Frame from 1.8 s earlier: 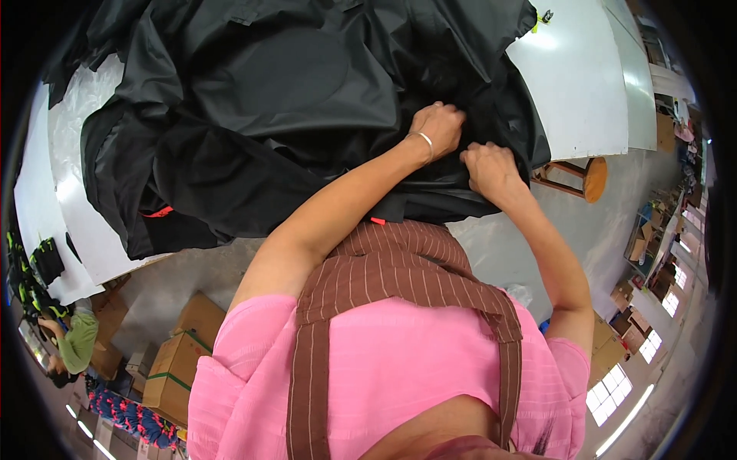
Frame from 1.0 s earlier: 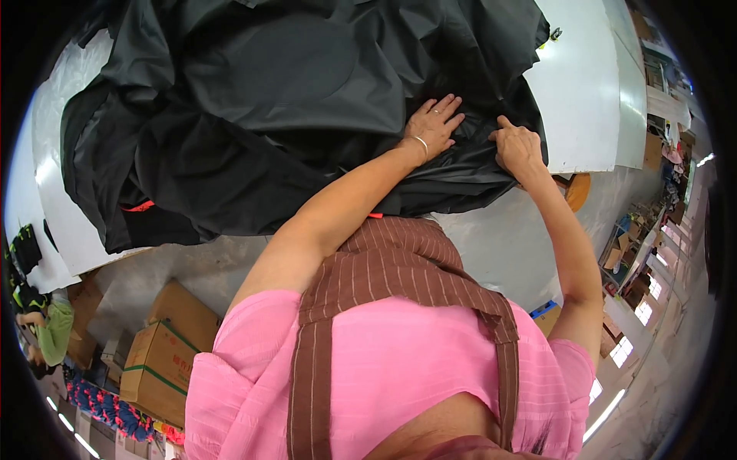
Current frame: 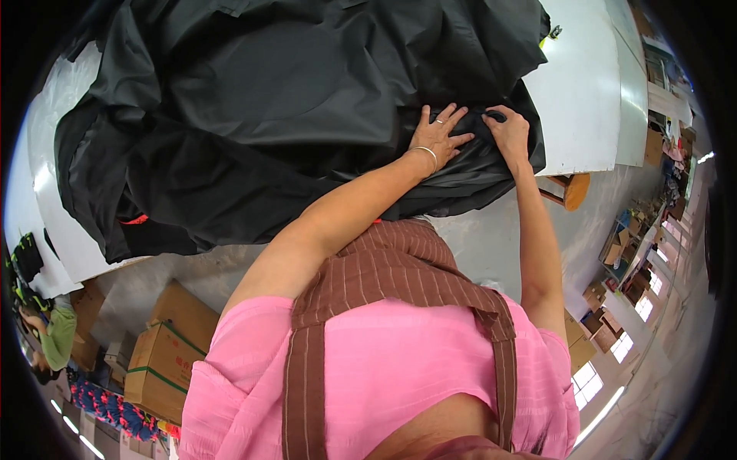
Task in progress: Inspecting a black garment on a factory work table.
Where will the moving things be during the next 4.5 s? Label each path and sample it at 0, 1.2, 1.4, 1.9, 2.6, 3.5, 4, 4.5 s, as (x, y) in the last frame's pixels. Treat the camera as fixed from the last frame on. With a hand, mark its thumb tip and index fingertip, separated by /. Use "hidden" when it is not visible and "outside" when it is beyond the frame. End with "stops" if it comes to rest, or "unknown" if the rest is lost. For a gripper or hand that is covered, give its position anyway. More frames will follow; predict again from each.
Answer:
large black garment: (294, 103) (304, 88) (307, 80) (366, 68) (394, 85) (387, 85) (373, 90) (364, 94)
small dark blue cloth wad: (494, 117) (477, 122) (475, 120) (501, 131) (504, 112) (518, 163) (448, 184) (498, 186)
left hand: (456, 151)/(471, 135) (452, 152)/(467, 137) (445, 148)/(459, 134) (488, 103)/(501, 87) (485, 112)/(476, 104) (504, 109)/(479, 102) (488, 88)/(489, 95) (467, 119)/(462, 105)
right hand: (486, 115)/(491, 110) (475, 120)/(477, 114) (474, 120)/(477, 110) (500, 120)/(496, 107) (501, 103)/(505, 108) (527, 146)/(532, 142) (455, 164)/(462, 148) (502, 168)/(511, 160)

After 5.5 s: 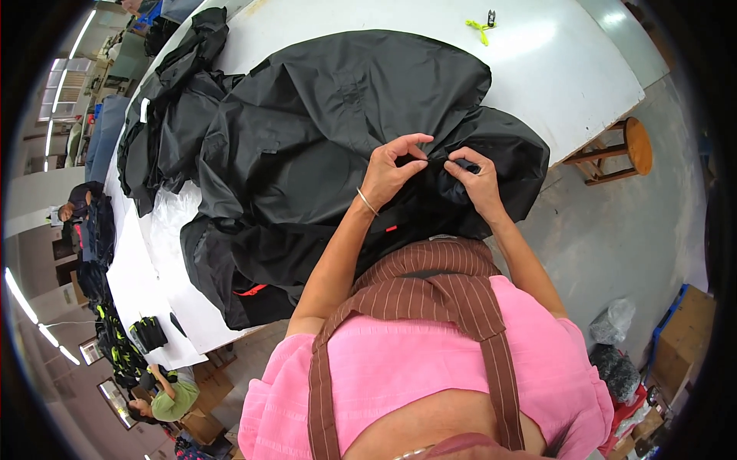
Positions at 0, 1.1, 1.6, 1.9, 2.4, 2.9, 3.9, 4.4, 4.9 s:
large black garment: (343, 170) (352, 170) (351, 173) (348, 167) (320, 178) (296, 203) (303, 191) (313, 182) (325, 183)
small dark blue cloth wad: (458, 182) (423, 212) (438, 194) (422, 174) (467, 161) (357, 131) (165, 229) (165, 229) hidden
left hand: (423, 166)/(428, 140) (420, 172)/(393, 156) (420, 165)/(401, 148) (418, 173)/(407, 159) (417, 175)/(410, 167) (292, 210)/(289, 204) (222, 257)/(213, 251) (190, 245)/(183, 233) (228, 235)/(221, 226)
right hand: (445, 165)/(450, 164) (420, 208)/(415, 195) (439, 183)/(437, 168) (433, 163)/(426, 155) (445, 140)/(439, 131) (325, 158)/(308, 126) (296, 212)/(291, 192) (257, 197)/(242, 176) (427, 139)/(430, 132)

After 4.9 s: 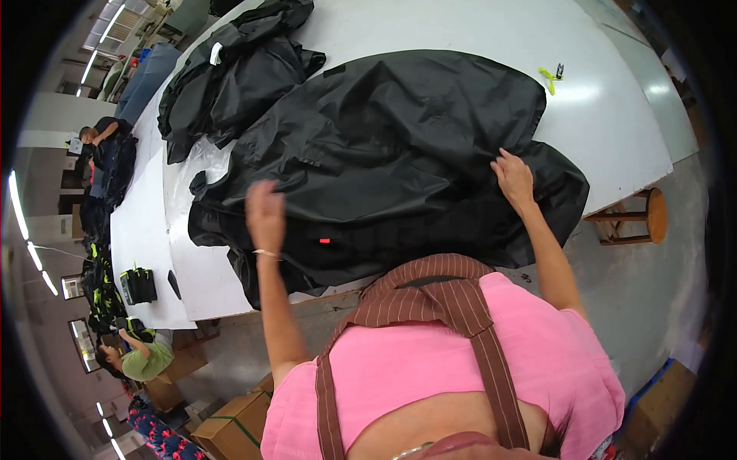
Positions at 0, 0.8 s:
left hand: (278, 200)/(273, 189) (308, 198)/(311, 180)
right hand: (492, 163)/(495, 158) (530, 111)/(528, 94)

